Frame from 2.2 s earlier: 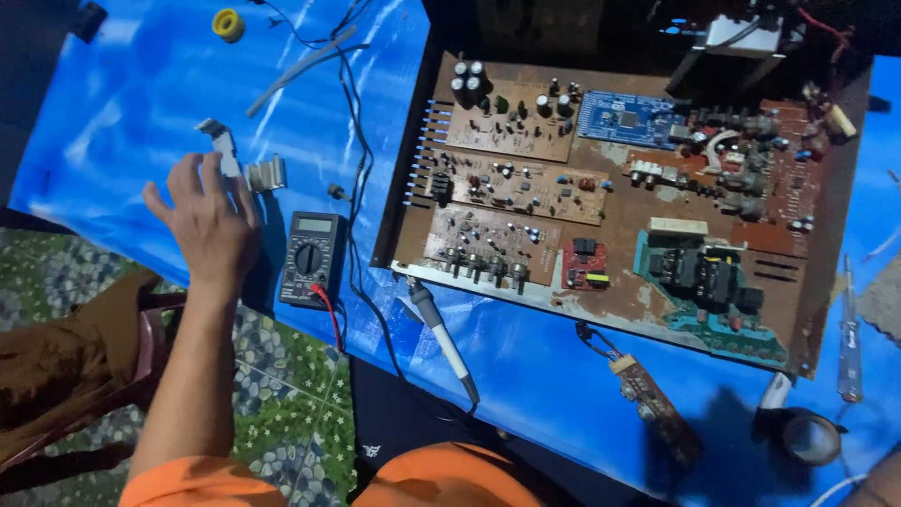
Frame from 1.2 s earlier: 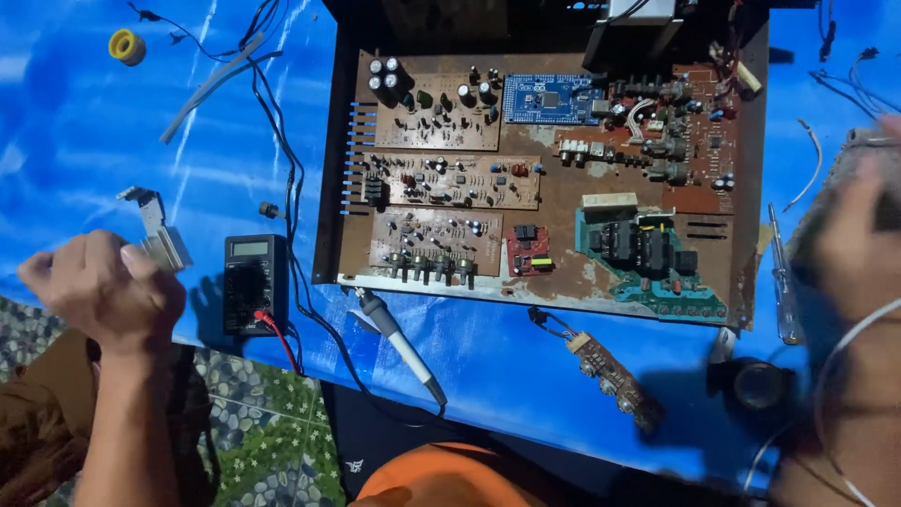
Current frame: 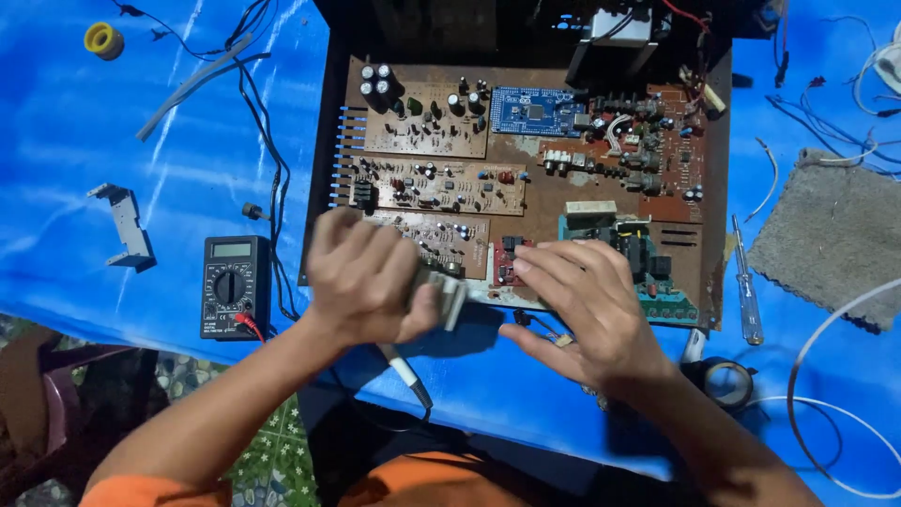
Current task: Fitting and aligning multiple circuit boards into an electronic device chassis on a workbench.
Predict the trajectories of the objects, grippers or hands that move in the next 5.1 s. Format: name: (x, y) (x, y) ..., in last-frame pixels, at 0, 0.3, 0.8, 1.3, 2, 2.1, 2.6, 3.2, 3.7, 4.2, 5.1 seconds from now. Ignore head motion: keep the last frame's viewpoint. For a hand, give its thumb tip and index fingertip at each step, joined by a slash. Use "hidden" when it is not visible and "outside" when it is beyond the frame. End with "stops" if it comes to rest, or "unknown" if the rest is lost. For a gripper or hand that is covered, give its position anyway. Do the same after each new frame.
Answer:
silver finned aluminum heat sink: (445, 299) (516, 271) (594, 169) (590, 167) (568, 186) (568, 188) stops
left hand: (432, 277)/(406, 269) (533, 268)/(481, 238) (517, 245)/(459, 171) (177, 306)/(224, 300) (210, 297)/(242, 297) (207, 299)/(239, 297) (208, 301)/(239, 301) stops
right hand: (504, 332)/(519, 267) (533, 300)/(530, 247) (611, 199)/(597, 137) (607, 191)/(587, 147) (603, 188)/(588, 172) (604, 190)/(589, 175) (614, 175)/(597, 156) (613, 171)/(614, 145) (612, 179)/(596, 159) (603, 176)/(592, 159) (586, 263)/(587, 196)

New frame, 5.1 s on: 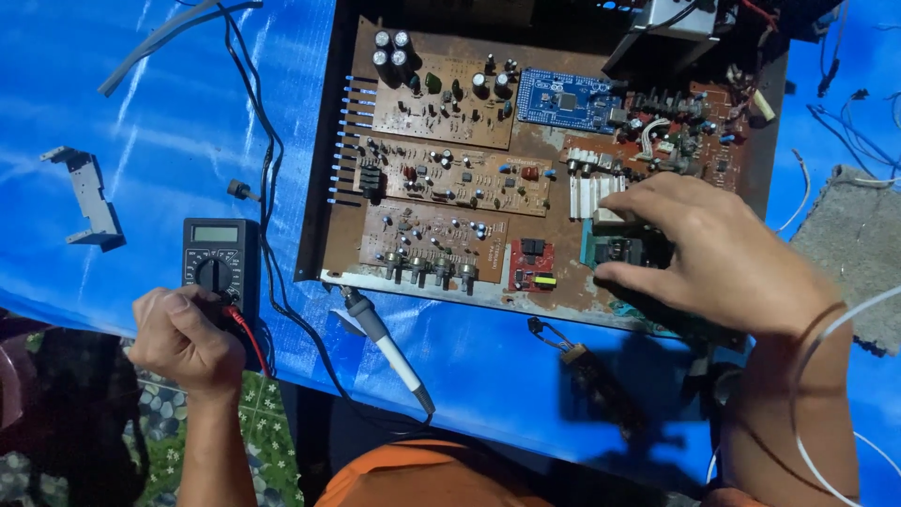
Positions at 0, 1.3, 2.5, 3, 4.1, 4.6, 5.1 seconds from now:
silver finned aluminum heat sink: (595, 194) (575, 196) stops
right hand: (609, 273)/(615, 198) (587, 273)/(590, 202) (614, 199)/(631, 150) (623, 175)/(612, 153) (631, 181)/(614, 162) (637, 184)/(616, 166) (639, 183)/(620, 166)

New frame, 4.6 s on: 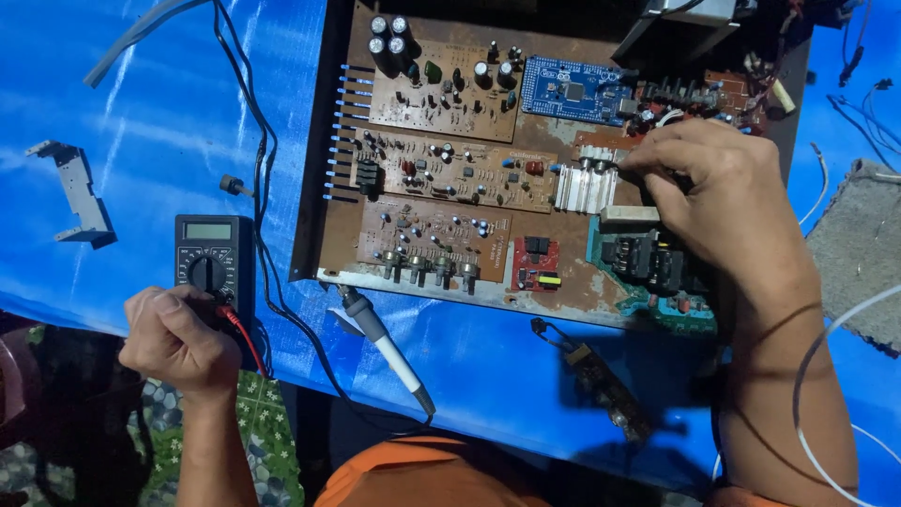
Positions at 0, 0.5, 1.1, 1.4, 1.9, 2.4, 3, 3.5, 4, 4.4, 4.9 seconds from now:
right hand: (654, 177)/(633, 158) (656, 175)/(636, 158) (650, 168)/(642, 153) (648, 167)/(639, 151) (650, 168)/(639, 148) (624, 186)/(620, 169) (626, 190)/(622, 170) (628, 187)/(622, 169) (633, 194)/(628, 178) (630, 196)/(623, 177) (616, 201)/(611, 185)

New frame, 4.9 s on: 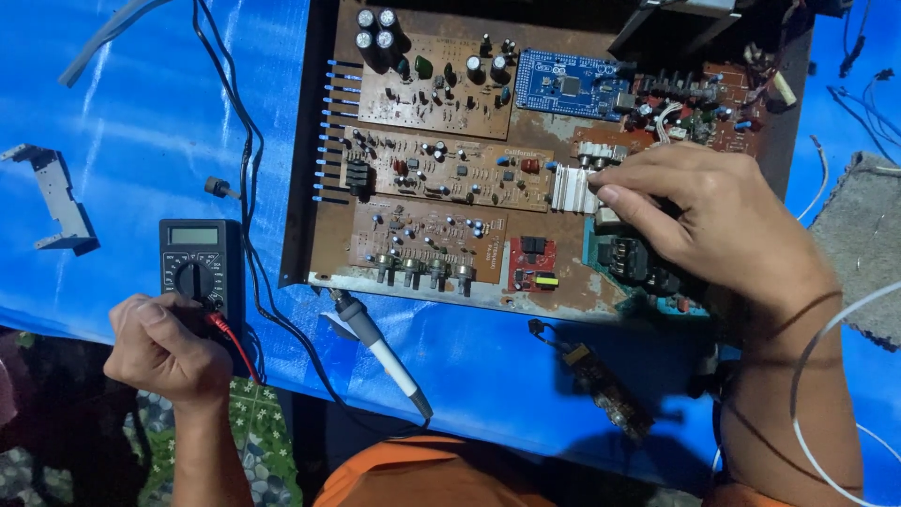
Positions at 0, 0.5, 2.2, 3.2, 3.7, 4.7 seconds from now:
silver finned aluminum heat sink: (577, 190) (579, 191) (599, 198) (599, 198) (599, 198) (615, 200)
right hand: (612, 195)/(607, 178) (612, 194)/(610, 180) outside (714, 276)/(716, 203) (667, 308)/(675, 223) (647, 207)/(659, 220)

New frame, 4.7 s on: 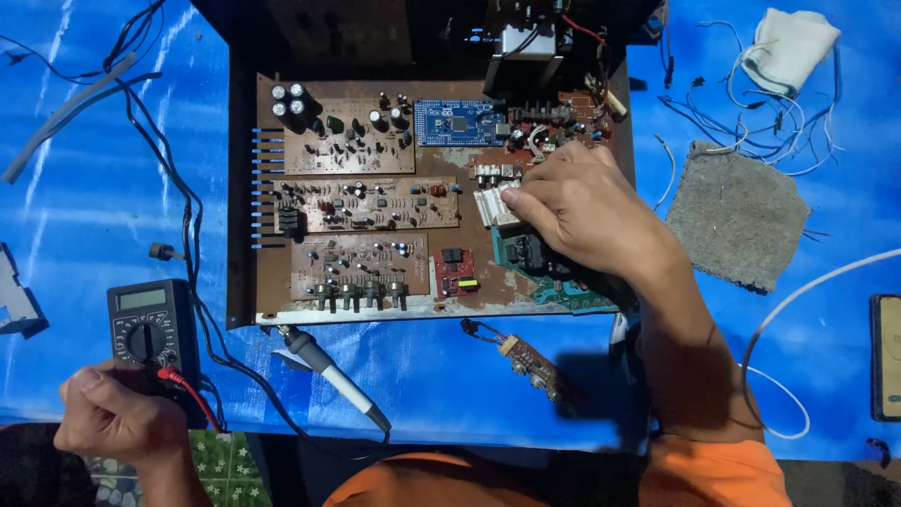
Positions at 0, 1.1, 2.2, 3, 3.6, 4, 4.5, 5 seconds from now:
silver finned aluminum heat sink: (497, 206) (509, 204) (512, 205) stops
right hand: (510, 201)/(529, 213) (528, 188)/(551, 212) (544, 213)/(536, 185) (546, 210)/(541, 187) (513, 199)/(522, 186) (522, 197)/(521, 190) (530, 193)/(530, 190) (532, 192)/(530, 185)

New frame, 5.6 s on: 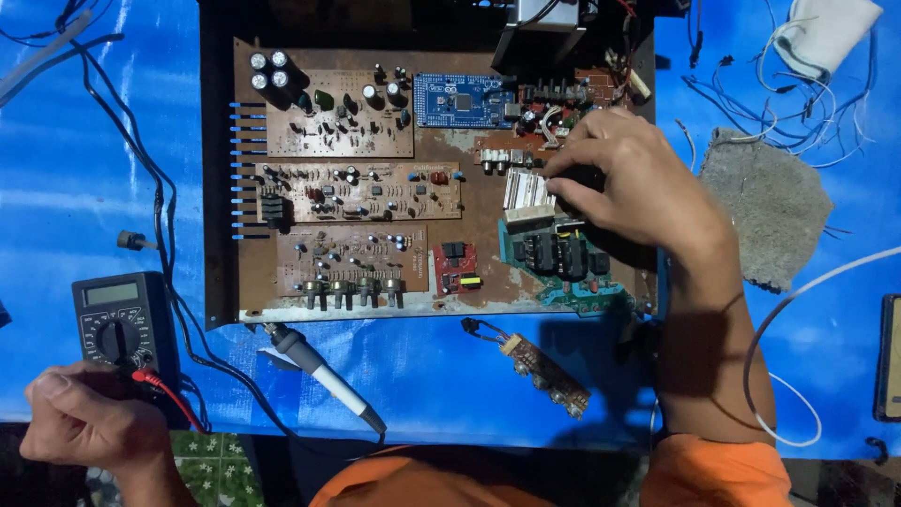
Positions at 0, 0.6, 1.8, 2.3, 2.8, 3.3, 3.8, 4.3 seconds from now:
right hand: (555, 187)/(555, 174) (536, 193)/(545, 172) (556, 182)/(554, 166) (552, 237)/(554, 197) (584, 214)/(574, 198) (603, 211)/(599, 200) (676, 192)/(669, 175) (581, 203)/(571, 171)

